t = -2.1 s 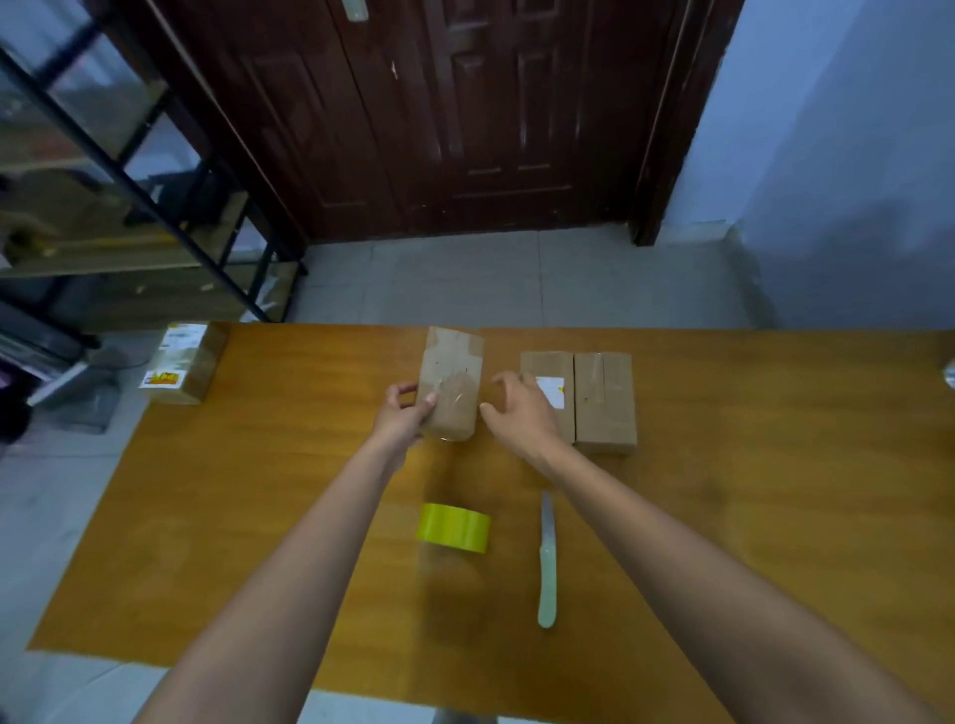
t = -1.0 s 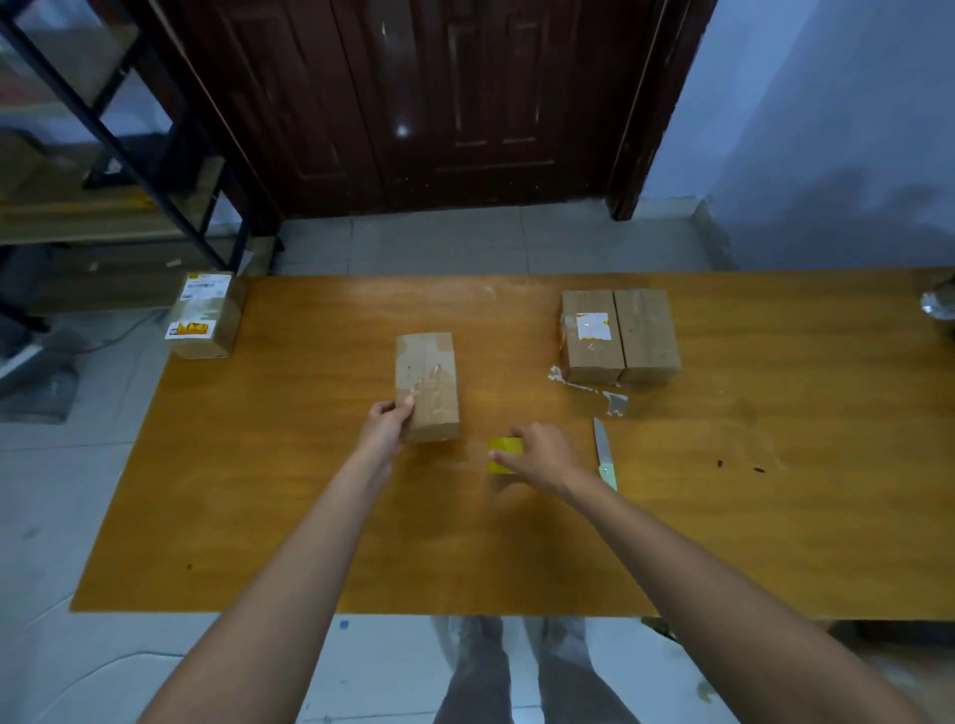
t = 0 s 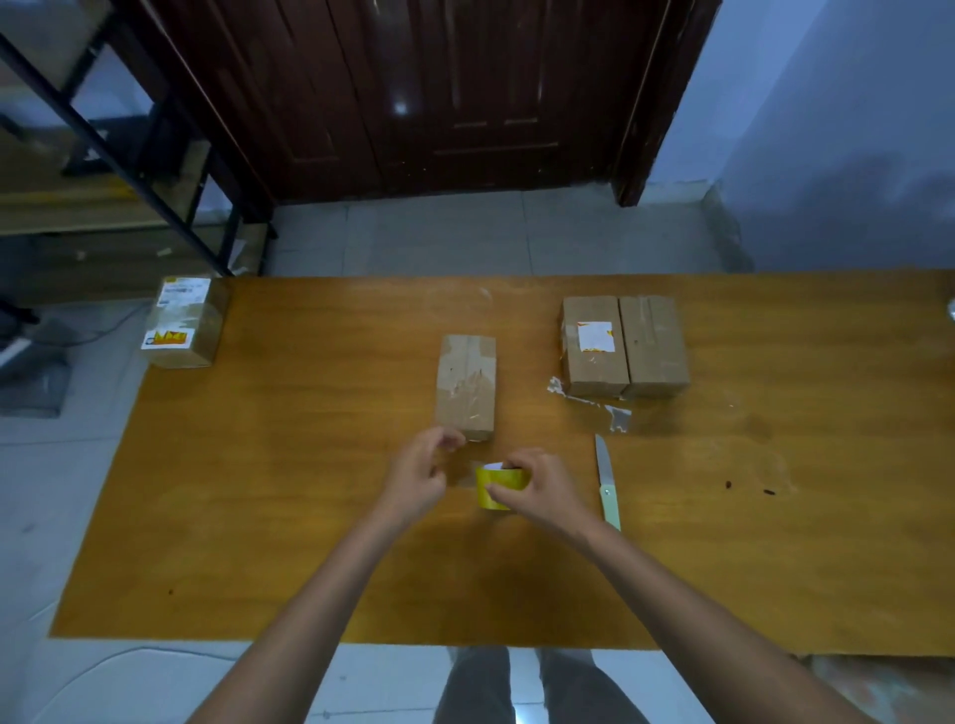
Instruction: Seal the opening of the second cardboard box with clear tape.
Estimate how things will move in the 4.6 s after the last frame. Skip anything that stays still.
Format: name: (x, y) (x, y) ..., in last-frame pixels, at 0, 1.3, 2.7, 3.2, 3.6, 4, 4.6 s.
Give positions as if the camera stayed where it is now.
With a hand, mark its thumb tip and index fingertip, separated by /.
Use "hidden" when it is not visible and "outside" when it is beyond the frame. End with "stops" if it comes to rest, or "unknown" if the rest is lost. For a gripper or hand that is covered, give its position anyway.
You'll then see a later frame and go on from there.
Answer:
small cardboard box with shipping label: (467, 387) (467, 387) (463, 439) (475, 461) stops
yellowish roll of clear tape: (503, 487) (483, 456) (536, 521) (568, 515) (580, 467) (580, 468) (572, 465)
left hand: (431, 476)/(459, 445) (370, 466)/(384, 455) (411, 515)/(437, 460) (395, 533)/(395, 515) (423, 433)/(415, 417) (438, 440)/(421, 424) (435, 442)/(429, 431)
right hand: (490, 487)/(504, 483) (469, 455)/(496, 453) (512, 487)/(508, 442) (548, 487)/(551, 475) (561, 462)/(599, 475) (561, 458)/(594, 471) (554, 457)/(589, 471)

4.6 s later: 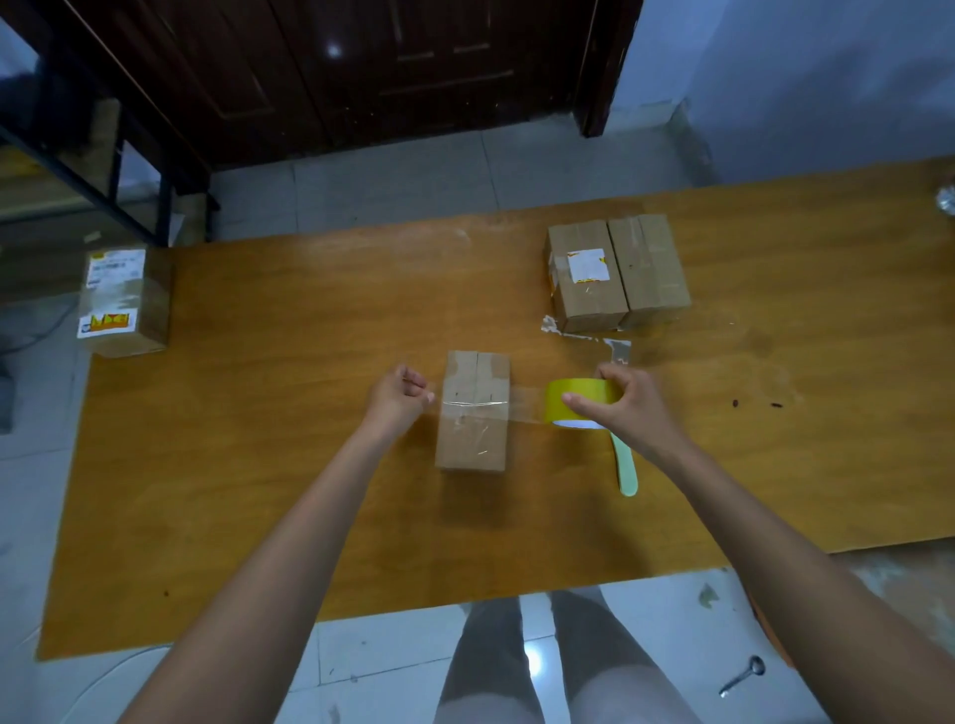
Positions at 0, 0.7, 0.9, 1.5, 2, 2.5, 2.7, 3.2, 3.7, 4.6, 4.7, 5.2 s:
small cardboard box with shipping label: (475, 411) (487, 402) (483, 404) (434, 446) (438, 460) (405, 462) (402, 462) (402, 461) (401, 463) (398, 464) (388, 469) (386, 472)
yellowish roll of clear tape: (580, 403) (587, 405) (586, 404) (527, 428) (524, 428) (551, 425) (560, 423) (596, 416) (557, 415) stops
knife with pale green handle: (622, 443) (622, 443) (622, 443) (622, 443) (622, 443) (622, 443) (622, 443) (622, 443) (622, 443) (500, 452) (470, 465) (434, 478)
left hand: (430, 399)/(422, 389) (525, 436)/(452, 384) (518, 438)/(448, 386) (462, 453)/(377, 430) (452, 389)/(438, 407) (420, 389)/(403, 409) (418, 389)/(400, 409) (418, 390)/(401, 411) (419, 390)/(399, 411) (408, 396)/(393, 409) (395, 398)/(382, 413) (391, 395)/(383, 409)
right hand: (562, 397)/(601, 406) (567, 403)/(599, 407) (567, 401)/(598, 402) (510, 427)/(532, 423) (501, 425)/(532, 426) (557, 443)/(552, 411) (591, 424)/(563, 398) (630, 434)/(616, 396) (658, 441)/(694, 411) (497, 469)/(499, 485) (469, 479)/(475, 493) (428, 491)/(438, 500)

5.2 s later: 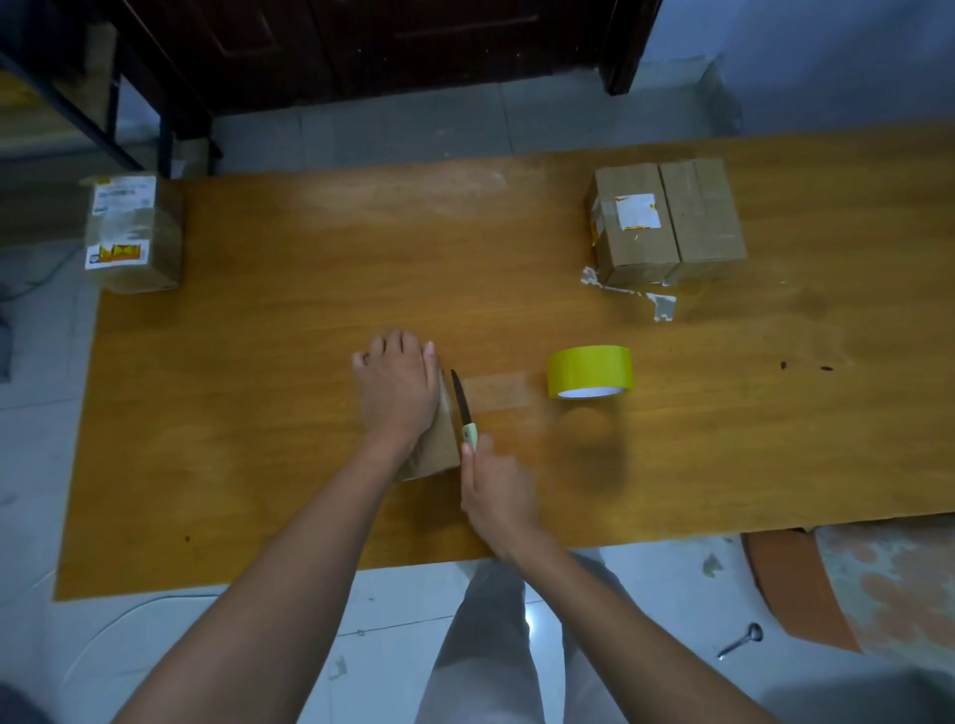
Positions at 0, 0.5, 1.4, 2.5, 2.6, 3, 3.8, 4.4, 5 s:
small cardboard box with shipping label: (418, 422) (411, 424) (386, 428) (373, 420) (371, 416) (448, 339) (662, 317) (698, 310) (625, 325)
knife with pale green handle: (469, 430) (465, 428) (470, 432) (726, 390) stops
left hand: (425, 341)/(414, 358) (425, 346)/(412, 359) (395, 351)/(383, 365) (404, 391)/(310, 369) (433, 433)/(333, 383) (496, 364)/(383, 302) (715, 365)/(603, 263) (664, 268)/(659, 285) (602, 284)/(591, 295)
right hand: (463, 443)/(471, 453) (457, 443)/(463, 453) (465, 447)/(473, 457) (726, 416)/(746, 405) (722, 427)/(744, 409) (694, 364)/(744, 346) (703, 283)/(673, 275) (734, 264)/(696, 281) (662, 279)/(628, 302)

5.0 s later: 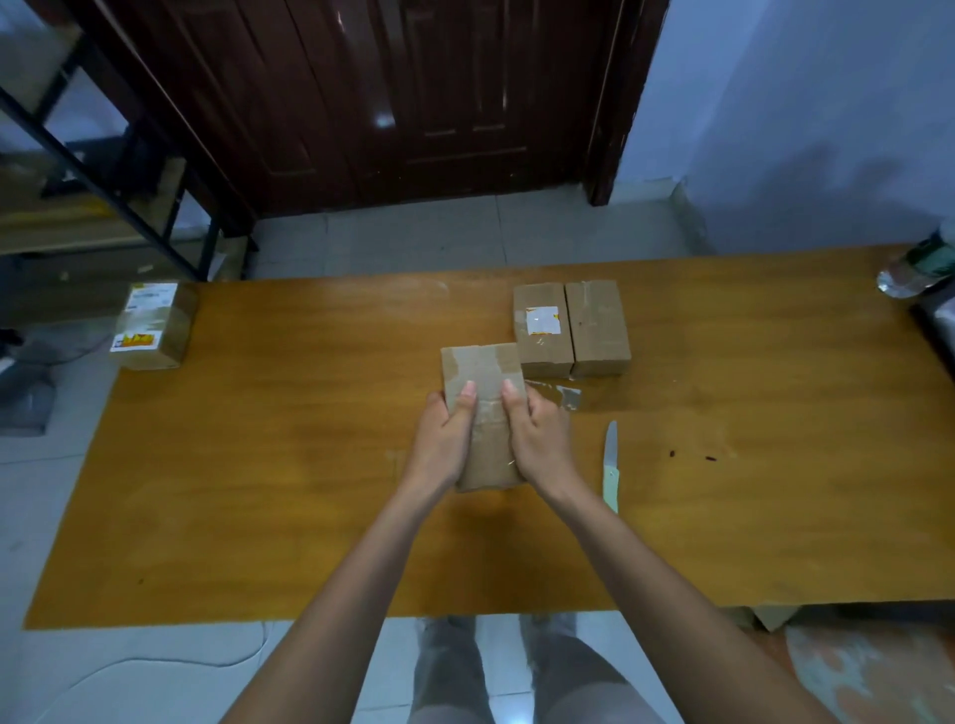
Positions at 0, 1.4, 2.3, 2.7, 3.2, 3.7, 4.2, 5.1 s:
small cardboard box with shipping label: (486, 415) (418, 424) (332, 426) (441, 392) (438, 405) (438, 405) (438, 405) (445, 411)
yellowish roll of clear tape: hidden hidden (459, 468) (427, 482) (415, 481) (393, 477) (442, 460) (511, 481)
left hand: (468, 383)/(472, 390) (397, 392)/(422, 399) (297, 402)/(326, 415) (414, 363)/(418, 386) (379, 476)/(426, 448) (394, 489)/(412, 479) (358, 467)/(367, 463) (382, 473)/(415, 416)
right hand: (509, 382)/(496, 397) (440, 386)/(440, 431) (447, 455)/(483, 460) (419, 488)/(449, 485) (402, 489)/(429, 485) (376, 493)/(399, 487) (435, 449)/(484, 461) (498, 440)/(499, 453)

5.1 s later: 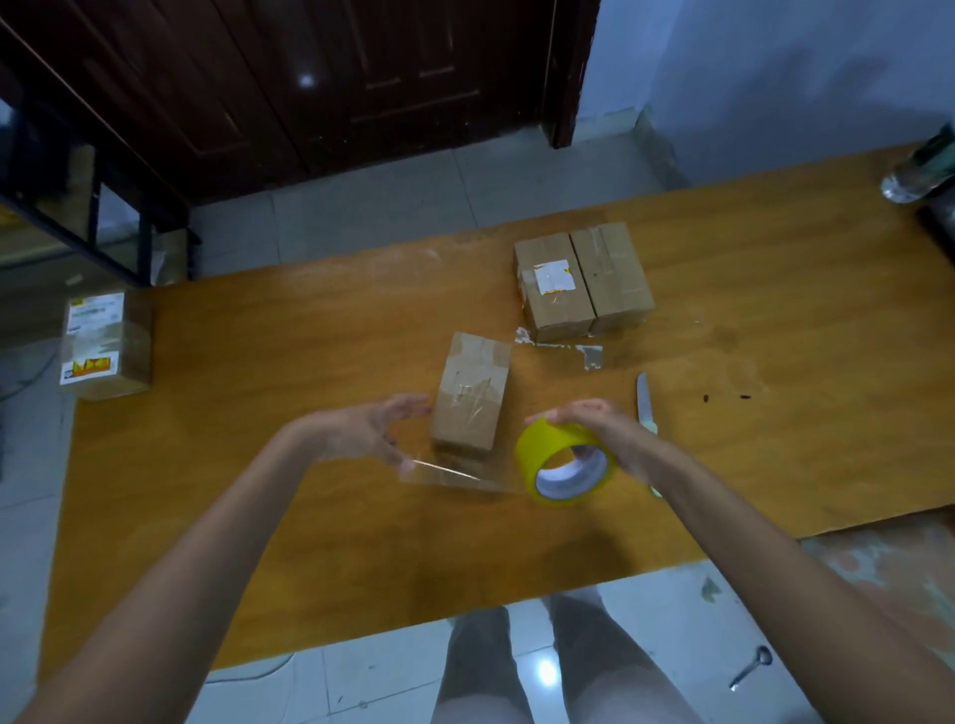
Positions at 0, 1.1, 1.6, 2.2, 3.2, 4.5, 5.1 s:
small cardboard box with shipping label: (472, 394) (482, 450) (482, 450) (482, 450) (488, 441) (490, 448) (481, 450)
yellowish roll of clear tape: (564, 460) (581, 442) (567, 407) (563, 407) (577, 417) (579, 430) (573, 428)
left hand: (416, 473)/(436, 403) (413, 500)/(406, 461) (440, 460)/(416, 436) (441, 455)/(420, 436) (529, 465)/(452, 423) (532, 402)/(468, 388) (487, 397)/(459, 401)
right hand: (541, 417)/(538, 429) (582, 408)/(618, 431) (548, 387)/(590, 395) (547, 387)/(584, 396) (558, 395)/(600, 408) (560, 457)/(586, 422) (581, 451)/(588, 425)

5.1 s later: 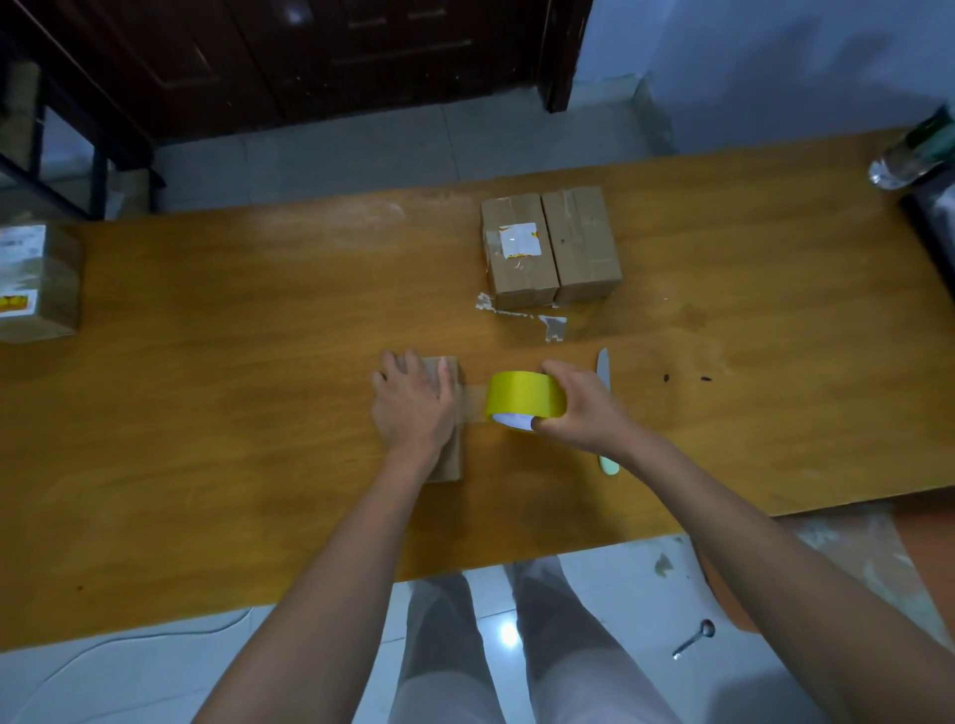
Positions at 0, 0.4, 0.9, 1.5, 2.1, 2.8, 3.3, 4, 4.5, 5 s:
small cardboard box with shipping label: (430, 418) (417, 421) (408, 416) (374, 353) (372, 324) (386, 330) (392, 339) (351, 330) (341, 323) (348, 313)
yellowish roll of clear tape: (524, 400) (574, 405) (570, 397) (532, 346) (475, 329) (474, 322) (486, 312) (529, 325) (518, 326) (475, 326)
left hand: (439, 362)/(411, 366) (425, 367)/(394, 361) (456, 447)/(378, 404) (402, 390)/(321, 344) (373, 361)/(386, 332) (361, 350)/(379, 345) (405, 366)/(387, 355) (351, 357)/(362, 349) (338, 358)/(363, 353) (332, 353)/(378, 326)
right hand: (530, 424)/(540, 397) (587, 418)/(582, 392) (585, 409)/(581, 386) (558, 358)/(557, 335) (506, 340)/(503, 315) (479, 334)/(484, 304) (517, 330)/(514, 292) (529, 345)/(555, 296) (550, 324)/(536, 298) (515, 316)/(492, 292)

